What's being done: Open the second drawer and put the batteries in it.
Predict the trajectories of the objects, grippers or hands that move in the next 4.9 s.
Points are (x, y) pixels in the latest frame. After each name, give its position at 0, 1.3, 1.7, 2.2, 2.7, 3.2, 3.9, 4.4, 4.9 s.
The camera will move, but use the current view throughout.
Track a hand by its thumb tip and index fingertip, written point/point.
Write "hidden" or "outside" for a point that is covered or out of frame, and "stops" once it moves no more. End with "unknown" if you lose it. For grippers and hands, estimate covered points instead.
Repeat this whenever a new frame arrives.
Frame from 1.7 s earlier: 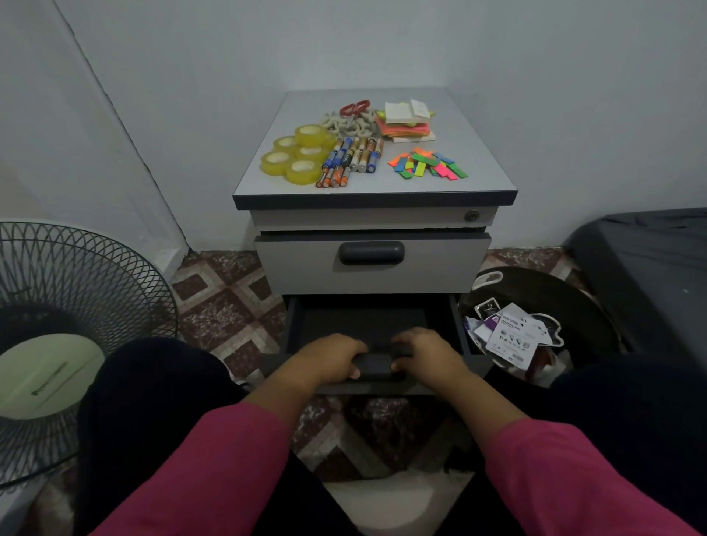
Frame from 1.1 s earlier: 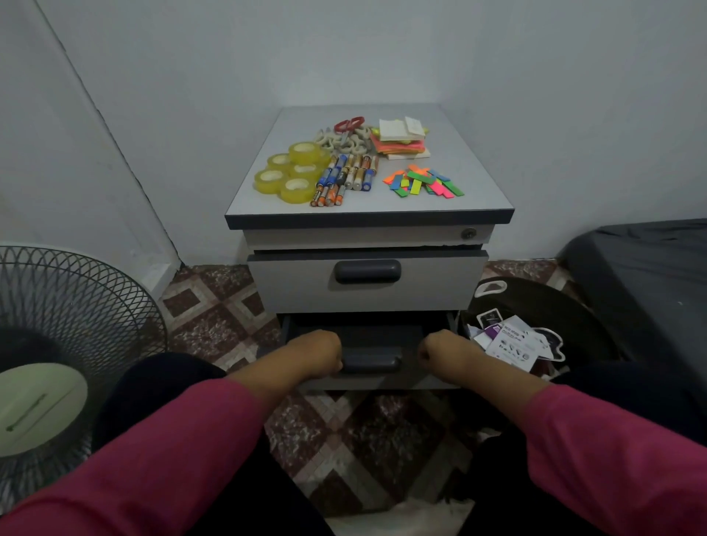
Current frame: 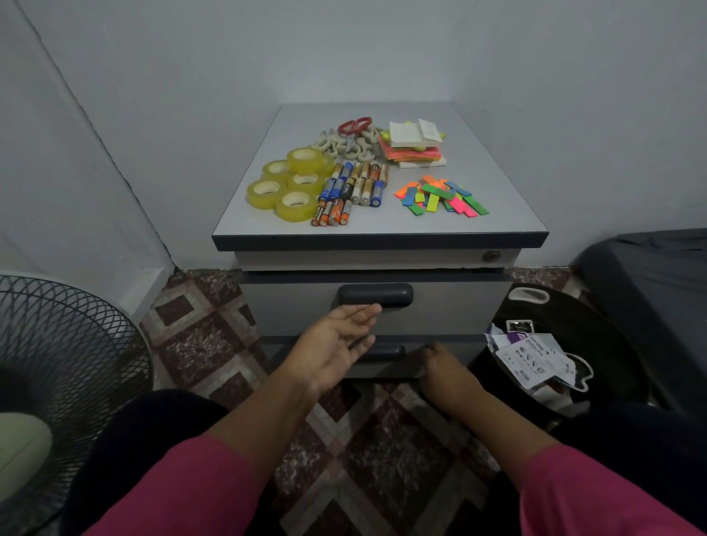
empty grey drawer: (376, 355) (375, 378) hidden hidden hidden hidden hidden hidden hidden
grey drawer with cardboard dividers: (376, 301) (377, 318) (380, 357) (381, 379) (379, 388) (379, 402) (381, 425) stops
left hand: (367, 332)/(375, 304) (339, 297)/(351, 310) (317, 292)/(325, 300) (323, 359)/(310, 378) (315, 310)/(324, 296) (313, 324)/(324, 316) (307, 364)/(319, 357) (314, 309)/(325, 293) (321, 233)/(322, 199)
right hand: (422, 372)/(417, 355) (413, 295)/(415, 287) (413, 308)/(427, 328) (412, 355)/(429, 371) (430, 322)/(433, 314) (432, 331)/(432, 328) (438, 367)/(439, 370) (420, 333)/(417, 333) (338, 239)/(333, 190)

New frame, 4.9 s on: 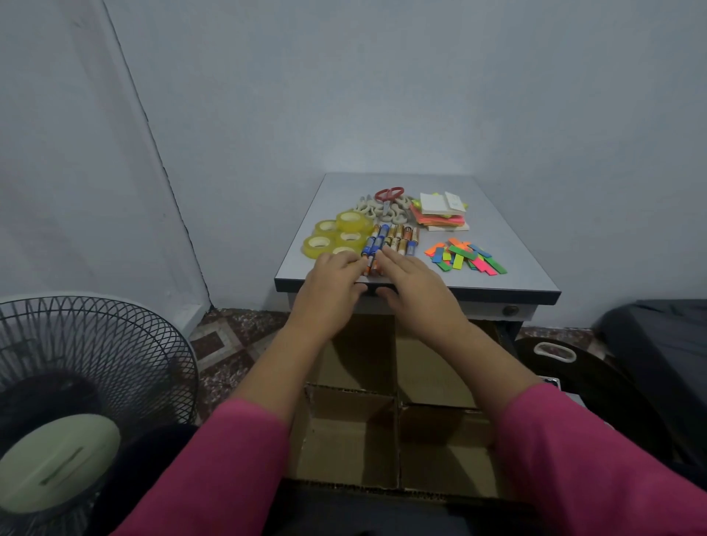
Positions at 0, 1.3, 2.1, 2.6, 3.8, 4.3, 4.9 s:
bunch of orange and black batteries: (366, 265) (368, 273) (373, 451) (380, 454) hidden hidden (380, 439)
orange and black battery pair: (376, 266) (384, 267) (422, 358) (416, 364) hidden hidden (382, 475)
left hand: (364, 281)/(366, 253) (356, 278)/(360, 268) (371, 434)/(374, 437) (365, 476)/(354, 469) (342, 352)/(343, 357) (343, 351)/(344, 355) (353, 397)/(356, 402)
right hand: (378, 287)/(375, 247) (398, 299)/(386, 272) (430, 369)/(429, 352) (425, 373)/(423, 357) (364, 455)/(361, 450) (359, 415)/(348, 419) (372, 393)/(358, 394)

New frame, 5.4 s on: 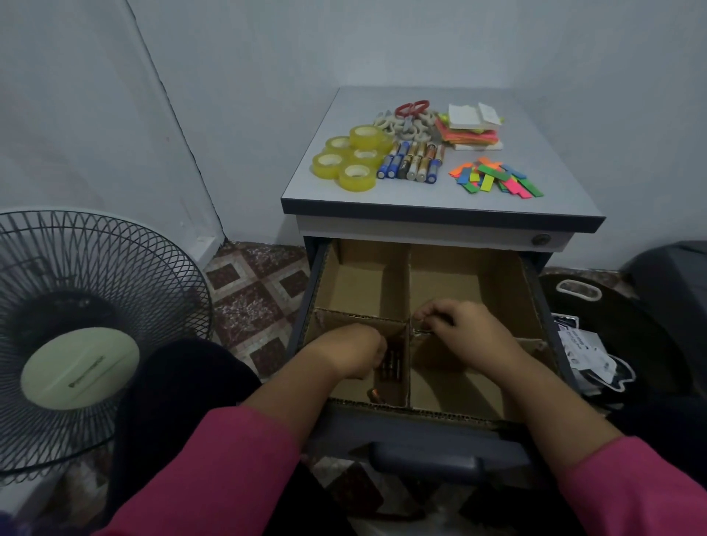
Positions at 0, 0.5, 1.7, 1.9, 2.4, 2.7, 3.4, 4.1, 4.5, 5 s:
silver and gold battery: (423, 170) (423, 170) (423, 170) (423, 170) (423, 170) (423, 170) (424, 167) (420, 190) (409, 228) (396, 319)
blue battery: (433, 171) (433, 171) (433, 171) (433, 171) (433, 171) (433, 171) (432, 174) (437, 190) (453, 230) (449, 267)
left hand: (366, 362)/(373, 364) (379, 396)/(382, 386) (380, 373)/(372, 379) (377, 368)/(371, 375) (371, 384)/(368, 383) (384, 332)/(398, 333) (405, 187)/(420, 162) (418, 211)/(413, 196) (400, 216)/(400, 210) (377, 382)/(384, 378)
right hand: (426, 316)/(410, 316) (427, 314)/(410, 315) (427, 316)/(408, 315) (426, 315)/(407, 315) (429, 315)/(410, 311) (440, 281)/(432, 268) (435, 179)/(433, 165) (434, 207)/(440, 195) (468, 235)/(467, 217) (464, 268)/(463, 253)

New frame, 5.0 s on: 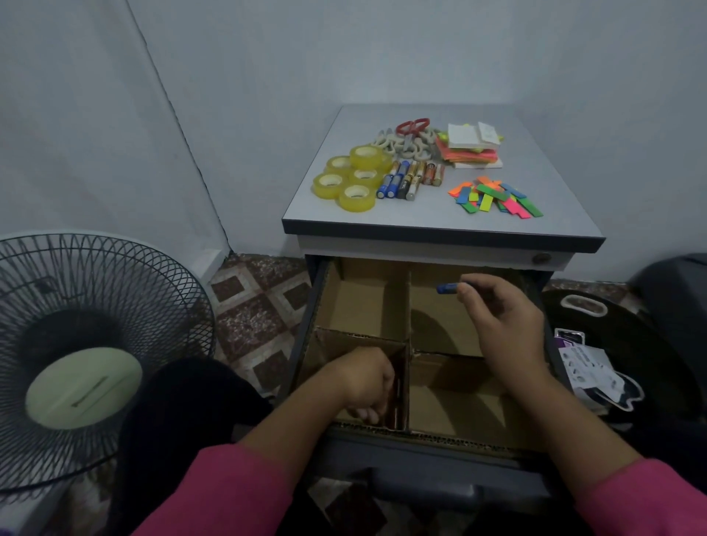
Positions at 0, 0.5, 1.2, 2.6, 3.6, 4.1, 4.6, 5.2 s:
silver and gold battery: (395, 342) (385, 418) hidden hidden (381, 417) stops
blue battery: (447, 288) (423, 311) hidden hidden (322, 387) stops
black and gold battery: (402, 188) (402, 188) (402, 188) (402, 188) (403, 185) (400, 196) (391, 231) (380, 278)
gold battery: (412, 189) (412, 189) (412, 189) (412, 189) (412, 189) (419, 195) (421, 211) (382, 345)
left hand: (377, 402)/(384, 399) (370, 403)/(385, 401) (342, 289)/(350, 284) (344, 289)/(350, 285) (390, 201)/(400, 179) (390, 202)/(399, 177) (408, 220)/(406, 203) (364, 267)/(368, 263)
right hand: (462, 290)/(462, 274) (436, 307)/(436, 292) (361, 363)/(359, 365) (372, 399)/(366, 403) (426, 202)/(421, 187) (416, 202)/(415, 184) (428, 226)/(421, 207) (398, 335)/(392, 323)

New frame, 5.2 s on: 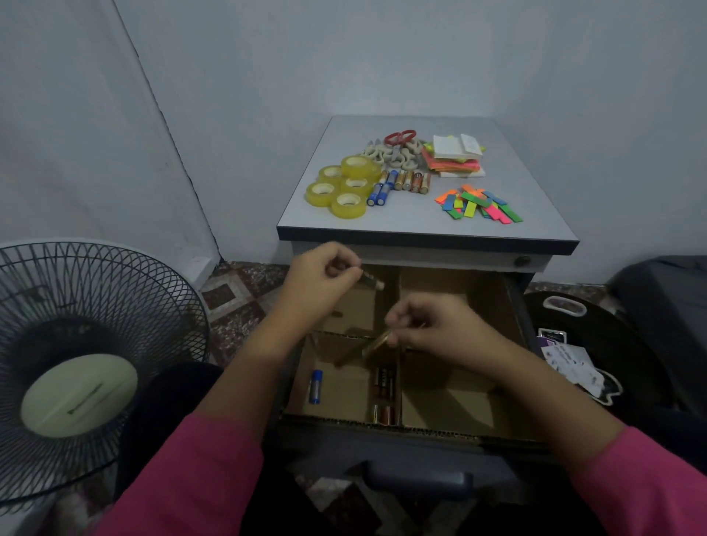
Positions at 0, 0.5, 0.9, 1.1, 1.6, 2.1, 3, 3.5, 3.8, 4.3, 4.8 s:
blue battery: (316, 387) (316, 387) (316, 387) (316, 387) hidden hidden hidden hidden hidden hidden (370, 381)
black and gold battery: (372, 281) (343, 345) (342, 381) (371, 404) hidden hidden hidden hidden (363, 413) stops
gold battery: (376, 344) (365, 381) (357, 410) stops
left hand: (357, 270)/(360, 267) (337, 324)/(342, 325) (346, 356)/(348, 360) (373, 379)/(373, 385) (376, 397)/(379, 395) (380, 407)/(378, 401) (378, 407)/(378, 398) (378, 408)/(376, 399) (334, 356)/(337, 359) (355, 378)/(356, 380) (363, 407)/(354, 396)
right hand: (391, 335)/(384, 323) (361, 378)/(363, 377) (368, 365)/(357, 367) (401, 341)/(387, 340) (405, 342)/(397, 338) stops

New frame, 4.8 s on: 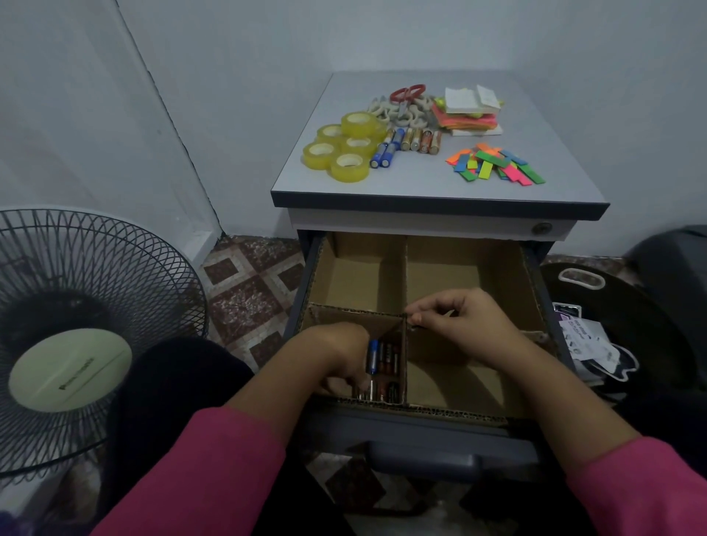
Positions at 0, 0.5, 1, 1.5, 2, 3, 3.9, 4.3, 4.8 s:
blue battery: (378, 156) (378, 156) (378, 156) (378, 156) (378, 156) (378, 171) (378, 260) (372, 308) (366, 357)
blue battery: (388, 156) (388, 156) (388, 156) (388, 156) (388, 156) (386, 168) (413, 242) (418, 287) (414, 297)
left hand: (365, 383)/(357, 372) (355, 392)/(359, 378) (357, 386)/(390, 362) (348, 375)/(373, 367) (375, 212)/(387, 208) (380, 171)/(376, 152) (380, 273)/(379, 271) (353, 360)/(350, 360) (354, 362)/(353, 363)
right hand: (411, 315)/(402, 311) (412, 316)/(403, 313) (410, 316)/(403, 312) (413, 317)/(404, 312) (425, 214)/(415, 201) (389, 177)/(387, 168) (408, 262)/(415, 229) (412, 307)/(416, 273) (410, 314)/(410, 283)

